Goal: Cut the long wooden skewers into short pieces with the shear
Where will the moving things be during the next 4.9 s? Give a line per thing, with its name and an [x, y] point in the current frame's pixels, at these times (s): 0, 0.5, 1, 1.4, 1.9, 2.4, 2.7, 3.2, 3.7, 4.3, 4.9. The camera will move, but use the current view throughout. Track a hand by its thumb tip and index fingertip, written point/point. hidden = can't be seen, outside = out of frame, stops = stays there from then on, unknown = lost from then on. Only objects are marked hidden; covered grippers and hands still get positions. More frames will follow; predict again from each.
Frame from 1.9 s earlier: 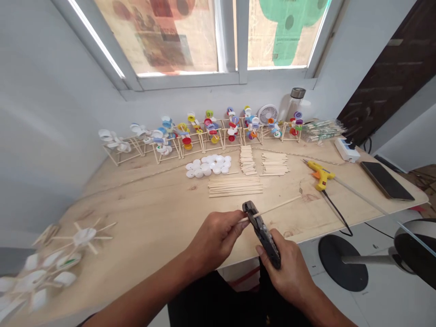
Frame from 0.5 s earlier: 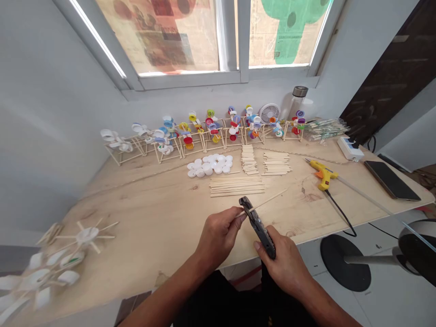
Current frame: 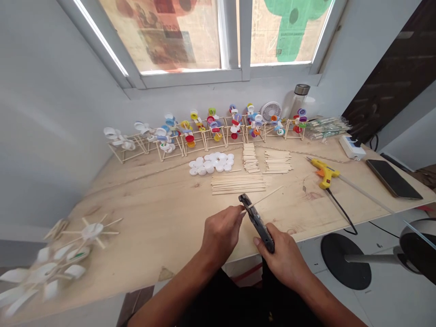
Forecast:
long wooden skewer: [262, 200] [262, 199] [261, 201] [261, 197] [262, 201] [263, 199] [263, 200] [263, 197] [263, 203] [262, 200] [268, 214]
left hand: [243, 215]/[247, 213] [242, 214]/[247, 211] [244, 212]/[236, 229] [241, 215]/[246, 210] [246, 215]/[237, 230] [243, 216]/[248, 212] [245, 215]/[240, 230] [240, 216]/[246, 210] [244, 217]/[239, 233] [243, 216]/[246, 221] [242, 212]/[244, 218]

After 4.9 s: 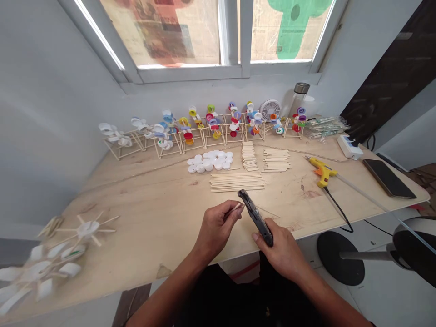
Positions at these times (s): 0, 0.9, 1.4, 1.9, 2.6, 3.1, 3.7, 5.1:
black shears: [256, 216] [300, 219] [307, 219] [314, 221] [295, 222] [294, 226] [290, 227] [269, 231]
long wooden skewer: [267, 212] [268, 233] [273, 187] [285, 167] hidden hidden hidden hidden
long wooden skewer: hidden hidden hidden hidden [237, 190] [242, 191] [208, 177] [268, 205]
left hand: [241, 210]/[243, 216] [265, 232]/[266, 230] [272, 188]/[269, 191] [285, 172]/[282, 174] [223, 195]/[224, 196] [222, 198]/[227, 201] [223, 197]/[225, 196] [254, 233]/[258, 239]
right hand: [256, 235]/[261, 238] [289, 236]/[287, 239] [295, 234]/[292, 239] [302, 235]/[298, 238] [282, 239]/[281, 243] [282, 243]/[283, 247] [277, 246]/[276, 247] [269, 255]/[268, 249]

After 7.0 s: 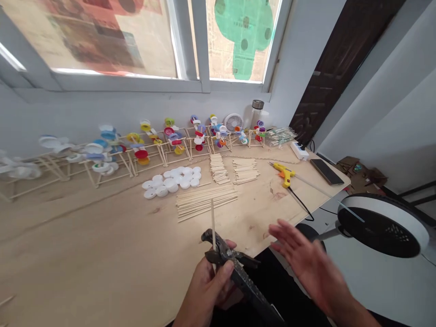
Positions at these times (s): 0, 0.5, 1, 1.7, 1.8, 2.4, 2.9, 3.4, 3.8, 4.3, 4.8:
black shears: [235, 271] [218, 288] [221, 278] [236, 298] [244, 295] [255, 283] [260, 270] [262, 262] [259, 256] stops
long wooden skewer: [213, 227] [184, 237] [192, 229] [205, 229] [214, 225] [235, 239] [236, 230] [242, 228] [239, 230] [234, 230] [232, 232]
short wooden stick piece: hidden hidden hidden hidden hidden [234, 266] [229, 249] [231, 244] [224, 247] [217, 250] [215, 253]
left hand: [235, 257]/[236, 248] [209, 266]/[213, 252] [213, 262]/[217, 247] [228, 269]/[231, 250] [236, 270]/[237, 252] [254, 266]/[250, 261] [238, 256]/[239, 267] [239, 251]/[239, 262] [238, 242]/[237, 252] [231, 241]/[232, 250] [231, 244]/[231, 250]
right hand: [310, 241]/[279, 222] [329, 220]/[291, 211] unknown

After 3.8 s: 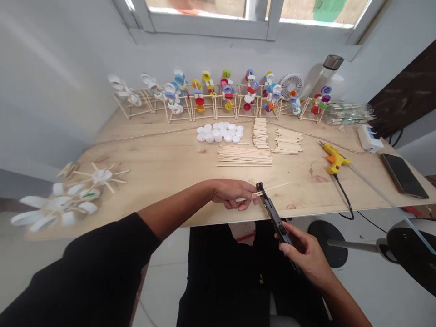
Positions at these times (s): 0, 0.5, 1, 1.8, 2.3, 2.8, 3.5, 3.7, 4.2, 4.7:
long wooden skewer: [266, 190] [261, 190] [258, 191] stops
short wooden stick piece: [248, 197] [241, 198] [239, 199] [245, 196] [240, 200] [239, 200] [238, 201] [239, 199] stops
right hand: [280, 243]/[275, 225] [277, 239]/[273, 224] [276, 239]/[272, 225] [273, 238]/[270, 224] [274, 239]/[270, 225] [272, 240]/[270, 224] stops

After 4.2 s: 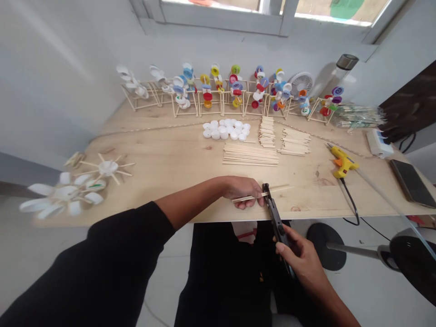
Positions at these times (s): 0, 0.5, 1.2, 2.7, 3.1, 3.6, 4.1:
long wooden skewer: [263, 193] [263, 193] [270, 193] [277, 194] [282, 198] [285, 191] [286, 189]
left hand: [261, 200]/[264, 208] [262, 200]/[262, 207] [269, 200]/[264, 209] [257, 199]/[262, 193] [262, 202]/[263, 202] [259, 198]/[264, 194] [257, 195]/[266, 191]
right hand: [277, 241]/[274, 226] [275, 241]/[273, 225] [277, 238]/[270, 232] [267, 236]/[269, 243] [270, 243]/[272, 248] [270, 241]/[268, 230] [270, 240]/[270, 231]

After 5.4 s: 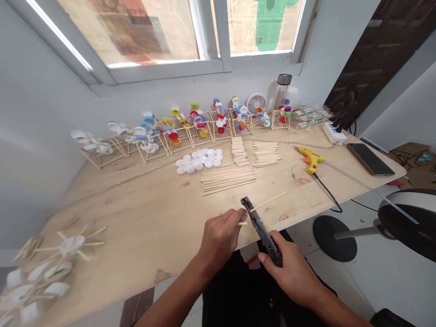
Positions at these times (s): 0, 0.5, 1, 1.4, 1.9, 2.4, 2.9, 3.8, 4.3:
short wooden stick piece: [243, 223] [240, 218] [239, 226] [242, 223] [235, 220] [242, 225] [235, 215] [239, 216] [232, 207]
left hand: [239, 220]/[247, 217] [243, 217]/[247, 220] [239, 220]/[247, 220] [239, 217]/[246, 213] [242, 218]/[247, 222] [238, 217]/[246, 216] [242, 214]/[245, 221] [242, 212]/[247, 214] [245, 207]/[240, 225]
right hand: [262, 254]/[263, 252] [262, 253]/[267, 256] [263, 257]/[264, 253] [259, 251]/[265, 254] [262, 255]/[264, 250] [259, 250]/[263, 250] [261, 249]/[267, 251] [260, 244]/[264, 245] [262, 244]/[267, 246]

